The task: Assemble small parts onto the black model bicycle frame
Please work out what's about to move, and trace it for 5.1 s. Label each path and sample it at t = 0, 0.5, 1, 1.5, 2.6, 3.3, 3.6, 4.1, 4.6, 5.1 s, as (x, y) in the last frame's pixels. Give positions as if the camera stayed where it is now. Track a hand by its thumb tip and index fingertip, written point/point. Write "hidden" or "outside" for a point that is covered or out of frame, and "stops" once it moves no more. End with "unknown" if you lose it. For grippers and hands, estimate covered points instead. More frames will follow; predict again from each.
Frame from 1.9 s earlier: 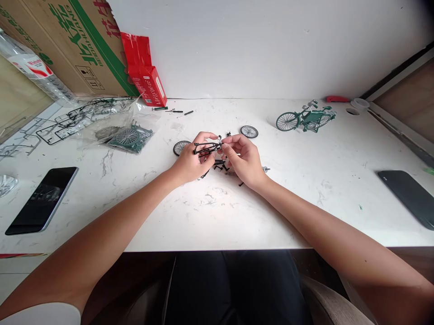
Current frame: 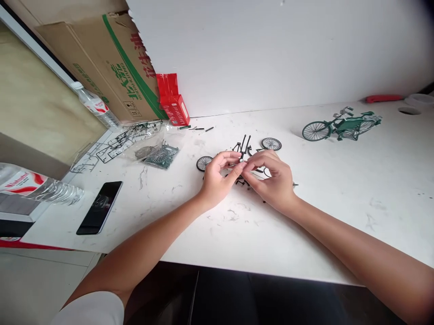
black model bicycle frame: (241, 152) (227, 147) (228, 149) (230, 150) (233, 150) (237, 152) (236, 153) (237, 154) (241, 159) (243, 165)
small black bicycle part: (249, 151) (249, 151) (252, 150) (253, 146) (250, 154) (247, 162) stops
left hand: (246, 164)/(240, 157) (238, 163)/(232, 153) (238, 162)/(233, 154) (235, 165)/(232, 152) (229, 166)/(236, 155) (225, 168)/(240, 161) (225, 168)/(237, 161) (225, 167)/(237, 160) (233, 168)/(237, 153) (240, 174)/(246, 164)
right hand: (242, 169)/(247, 174) (256, 152)/(252, 157) (250, 158)/(251, 164) (258, 151)/(257, 147) (254, 154)/(249, 151) (253, 158)/(244, 159) (252, 158)/(243, 159) (252, 158)/(243, 158) (251, 155)/(245, 158) (253, 153)/(247, 154)

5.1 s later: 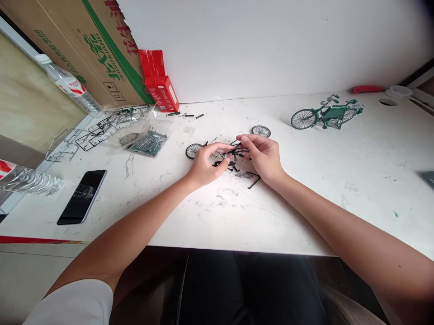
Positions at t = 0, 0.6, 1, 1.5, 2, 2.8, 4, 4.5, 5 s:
black model bicycle frame: (231, 150) (232, 144) (232, 141) (232, 141) (231, 141) (219, 136) (213, 134) (209, 132) (214, 137)
left hand: (229, 159)/(234, 149) (235, 157)/(233, 148) (232, 156)/(233, 146) (229, 152)/(233, 148) (229, 151)/(232, 148) (217, 141)/(217, 138) (215, 138)/(207, 129) (208, 132)/(203, 131) (214, 135)/(210, 137)
right hand: (241, 136)/(236, 139) (241, 136)/(238, 141) (241, 136)/(238, 139) (242, 136)/(239, 140) (251, 131)/(240, 139) (255, 129)/(245, 137) (242, 137)/(238, 143) (238, 140)/(238, 142) (232, 147)/(235, 144)

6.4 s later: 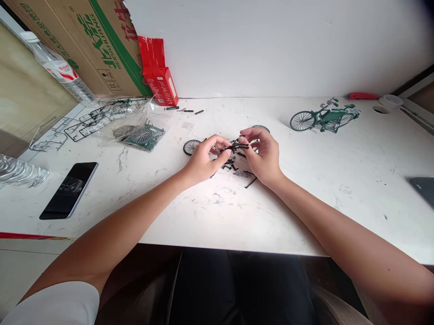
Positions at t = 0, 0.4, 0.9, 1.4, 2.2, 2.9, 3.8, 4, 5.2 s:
black model bicycle frame: (229, 146) (230, 145) (228, 144) (214, 132) (228, 139) (230, 135) (224, 142) (224, 143) (222, 145)
left hand: (229, 151)/(230, 148) (227, 150)/(229, 146) (227, 148)/(228, 146) (218, 137)/(211, 131) (228, 146)/(223, 141) (234, 151)/(223, 136) (230, 144)/(219, 133) (230, 145)/(220, 133) (232, 150)/(219, 129)
right hand: (239, 137)/(241, 134) (242, 137)/(244, 132) (241, 138)/(244, 130) (243, 138)/(246, 130) (236, 143)/(246, 125) (240, 139)/(249, 123) (232, 145)/(233, 145) (231, 143)/(233, 145) (233, 143)/(229, 144)

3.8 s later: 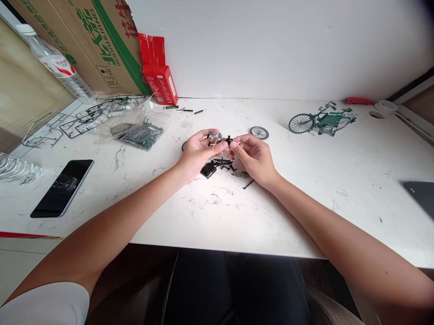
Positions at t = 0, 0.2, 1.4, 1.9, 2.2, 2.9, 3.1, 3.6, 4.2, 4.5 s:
black model bicycle frame: (223, 142) (223, 143) (220, 145) (220, 143) (220, 144) (189, 119) (189, 119) (185, 116) (202, 126) (212, 138)
left hand: (228, 144)/(218, 133) (229, 145)/(219, 133) (230, 150)/(218, 128) (230, 146)/(212, 120) (231, 149)/(215, 121) (201, 122)/(186, 103) (199, 122)/(183, 101) (196, 119)/(178, 96) (211, 132)/(195, 107) (223, 144)/(212, 117)
right hand: (231, 145)/(232, 146) (230, 144)/(232, 145) (232, 143)/(227, 144) (233, 142)/(228, 144) (235, 140)/(229, 146) (227, 137)/(227, 140) (221, 128)/(225, 133) (219, 132)/(221, 134) (222, 128)/(225, 133) (236, 129)/(238, 132)

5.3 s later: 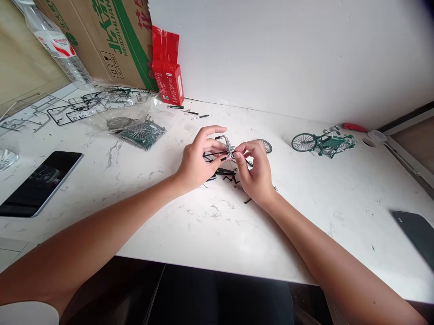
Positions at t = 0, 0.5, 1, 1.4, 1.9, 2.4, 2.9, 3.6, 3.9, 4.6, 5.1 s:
left hand: (233, 158)/(225, 132) (231, 158)/(224, 132) (229, 157)/(222, 132) (230, 157)/(225, 134) (230, 160)/(225, 137) (231, 163)/(229, 142) (232, 161)/(226, 140) (233, 161)/(223, 139) (232, 162)/(223, 141) (232, 158)/(220, 136) (234, 158)/(220, 137)
right hand: (238, 153)/(236, 154) (233, 154)/(232, 153) (233, 156)/(230, 150) (234, 155)/(231, 152) (233, 153)/(233, 153) (235, 152)/(233, 152) (233, 156)/(235, 154) (233, 159)/(234, 157) (232, 159)/(234, 157) (232, 158)/(236, 147) (234, 155)/(239, 145)

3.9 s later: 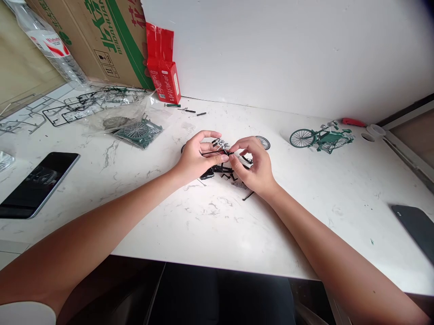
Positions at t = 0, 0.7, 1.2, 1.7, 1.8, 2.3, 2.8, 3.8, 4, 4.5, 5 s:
right hand: (229, 156)/(231, 154) (228, 155)/(233, 144) (230, 151)/(236, 141) (233, 150)/(234, 145) (233, 150)/(235, 147) (231, 154)/(237, 152) (230, 154)/(236, 151) (226, 156)/(236, 154) (226, 158)/(235, 152) (228, 157)/(237, 146) (230, 150)/(235, 151)

